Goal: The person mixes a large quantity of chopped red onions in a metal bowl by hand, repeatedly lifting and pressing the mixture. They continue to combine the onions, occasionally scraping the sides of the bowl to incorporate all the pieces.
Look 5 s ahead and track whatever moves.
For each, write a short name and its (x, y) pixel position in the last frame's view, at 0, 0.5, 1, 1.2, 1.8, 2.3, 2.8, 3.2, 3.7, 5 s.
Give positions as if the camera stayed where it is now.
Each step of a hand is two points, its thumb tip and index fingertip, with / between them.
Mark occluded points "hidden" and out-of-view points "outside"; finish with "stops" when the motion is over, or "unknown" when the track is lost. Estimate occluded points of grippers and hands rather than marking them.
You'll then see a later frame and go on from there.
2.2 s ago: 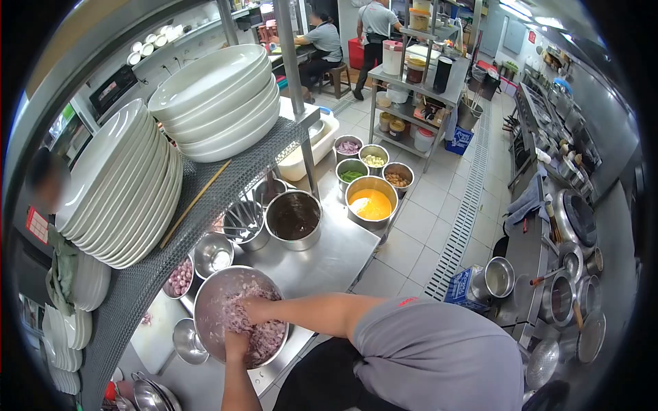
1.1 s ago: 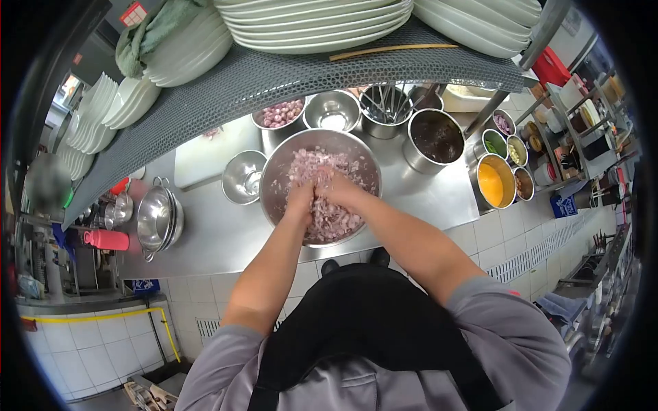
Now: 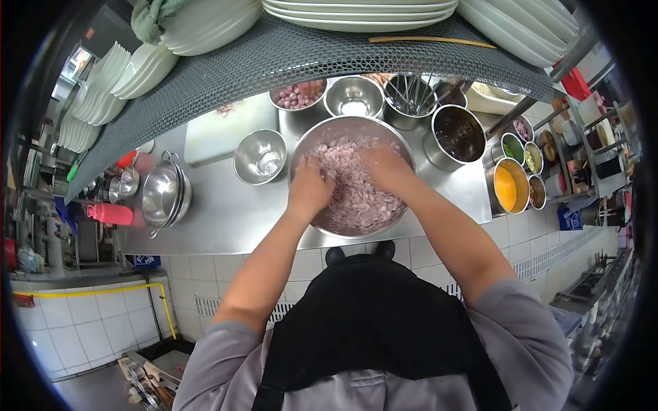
left hand: (332, 178)/(318, 161) (345, 154)/(346, 147) (337, 155)/(339, 166) (342, 154)/(337, 166) (341, 148)/(341, 141) (337, 146)/(335, 155) (336, 190)/(330, 172) (320, 176)/(313, 159) (340, 170)/(340, 161) (338, 168)/(335, 167)
right hand: (372, 177)/(363, 152) (354, 164)/(366, 143) (360, 167)/(364, 169) (367, 172)/(368, 170) (350, 151)/(357, 135) (351, 158)/(355, 159) (367, 143)/(367, 134) (353, 189)/(345, 180) (367, 164)/(364, 156) (365, 171)/(370, 162)

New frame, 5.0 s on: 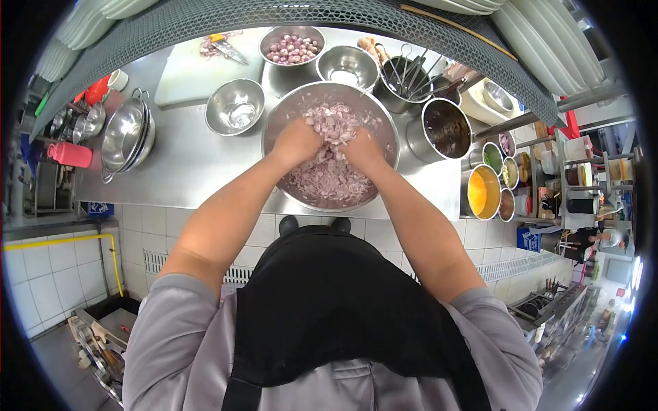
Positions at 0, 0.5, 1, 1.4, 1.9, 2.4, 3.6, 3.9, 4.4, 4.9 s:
left hand: (317, 134)/(314, 132) (330, 165)/(321, 151) (322, 134)/(323, 120) (312, 117)/(310, 123) (327, 133)/(327, 139) (317, 135)/(317, 139) (316, 103)/(317, 100) (320, 105)/(319, 111) (313, 102)/(310, 101) (312, 102)/(327, 103)
right hand: (344, 142)/(351, 135) (331, 173)/(338, 147) (339, 140)/(348, 120) (338, 139)/(347, 128) (322, 152)/(332, 132) (334, 151)/(332, 131) (326, 114)/(331, 100) (329, 112)/(332, 110) (340, 128)/(344, 114) (313, 126)/(317, 110)

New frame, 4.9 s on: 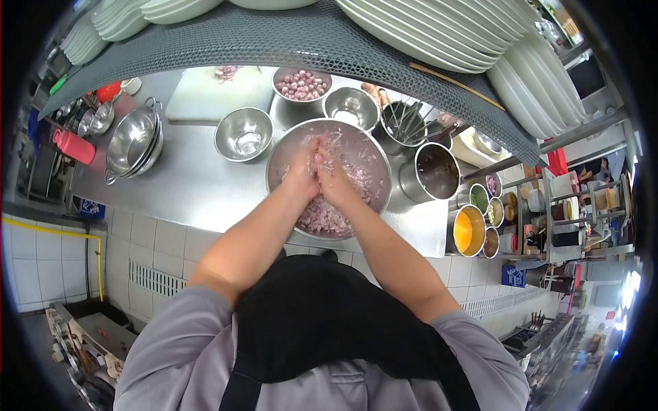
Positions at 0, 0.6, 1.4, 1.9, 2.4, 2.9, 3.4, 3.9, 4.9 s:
chopped red onions: (329, 193) (331, 195) (322, 181) (324, 188) (326, 183) (325, 184) (324, 188) (326, 186) (330, 189)
left hand: (318, 139)/(331, 142) (320, 174)/(319, 167) (304, 188)/(302, 184) (311, 145)/(311, 148) (320, 146)/(319, 149) (303, 152)/(303, 150) (301, 153)/(295, 159) (317, 141)/(321, 138) (317, 183)/(319, 167)
right hand: (317, 162)/(321, 147) (350, 140)/(358, 152) (345, 133)/(340, 124) (329, 147)/(326, 141) (330, 145)/(337, 137) (344, 162)/(350, 153) (340, 170)/(344, 159) (325, 150)/(327, 134) (326, 189)/(330, 165)

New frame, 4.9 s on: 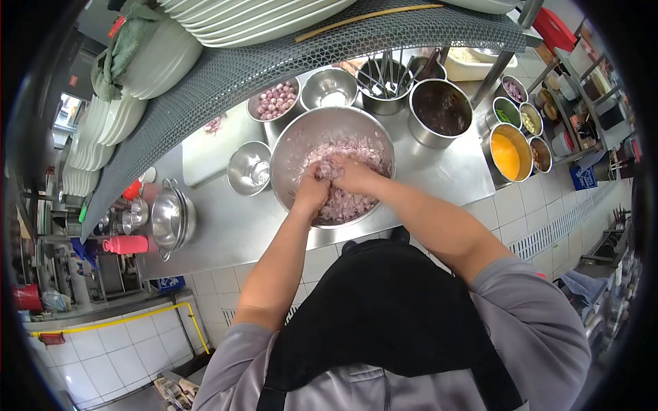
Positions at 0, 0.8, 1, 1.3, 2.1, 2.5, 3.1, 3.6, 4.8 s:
left hand: (327, 180)/(324, 164) (323, 185)/(317, 174) (323, 174)/(325, 165) (315, 170)/(317, 157) (313, 174)/(309, 155) (331, 175)/(326, 167) (305, 150)/(309, 152) (317, 152)/(315, 151) (317, 153)/(305, 135)
right hand: (338, 181)/(332, 157) (345, 196)/(349, 185) (332, 187)/(335, 157) (337, 171)/(339, 160) (339, 176)/(346, 144) (326, 185)/(340, 157) (320, 145)/(332, 141) (341, 144)/(332, 135) (363, 179)/(368, 178)

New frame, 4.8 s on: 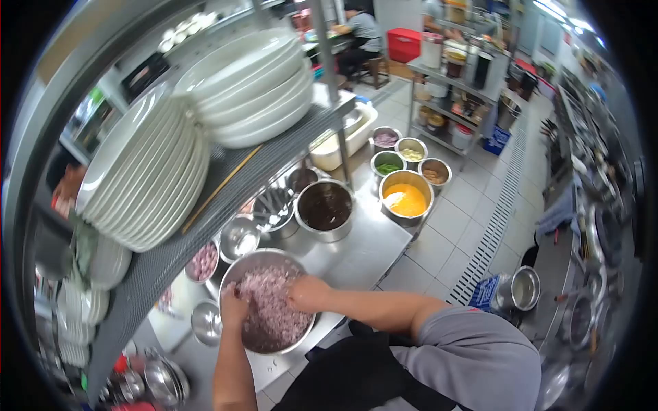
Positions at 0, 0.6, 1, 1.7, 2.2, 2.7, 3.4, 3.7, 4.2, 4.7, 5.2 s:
left hand: (250, 293)/(236, 283) (280, 325)/(270, 303) (246, 298)/(240, 294) (233, 294)/(237, 287) (234, 292)/(243, 278) (244, 299)/(244, 291) (248, 298)/(253, 300) (257, 297)/(245, 285) (254, 299)/(250, 291) (250, 296)/(248, 290) (247, 294)/(246, 294)
right hand: (291, 298)/(296, 295) (288, 298)/(292, 294) (260, 280)/(260, 272) (246, 296)/(244, 281) (243, 294)/(242, 281) (255, 289)/(248, 282) (254, 287)/(258, 286) (251, 286)/(251, 285) (252, 292)/(255, 292) (255, 289)/(254, 288) (247, 291)/(252, 287)

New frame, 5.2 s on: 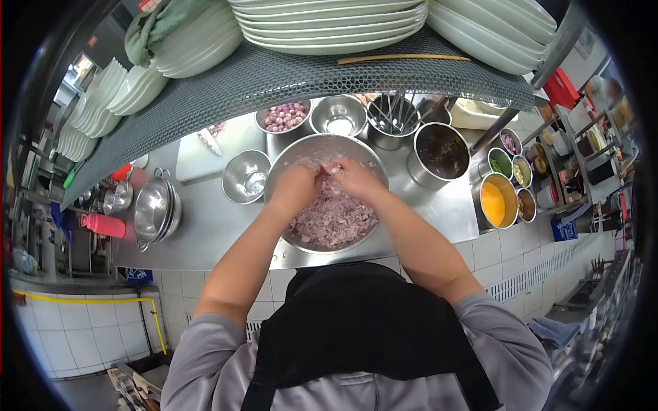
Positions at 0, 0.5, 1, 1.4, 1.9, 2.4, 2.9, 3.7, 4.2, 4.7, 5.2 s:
left hand: (322, 174)/(320, 172) (318, 187)/(319, 178) (317, 192)/(315, 189) (315, 171)/(316, 166) (299, 182)/(299, 175) (317, 158)/(318, 160) (314, 172)/(309, 182) (310, 182)/(303, 195) (322, 216)/(321, 208) (313, 181)/(317, 175) (314, 171)/(317, 172)
right hand: (324, 170)/(327, 170) (330, 178)/(328, 172) (331, 173)/(327, 178) (331, 162)/(333, 161) (349, 167)/(339, 155) (326, 164)/(327, 162) (326, 183)/(320, 177) (332, 188)/(338, 175) (326, 227)/(323, 199) (329, 184)/(330, 158) (328, 179)/(338, 177)

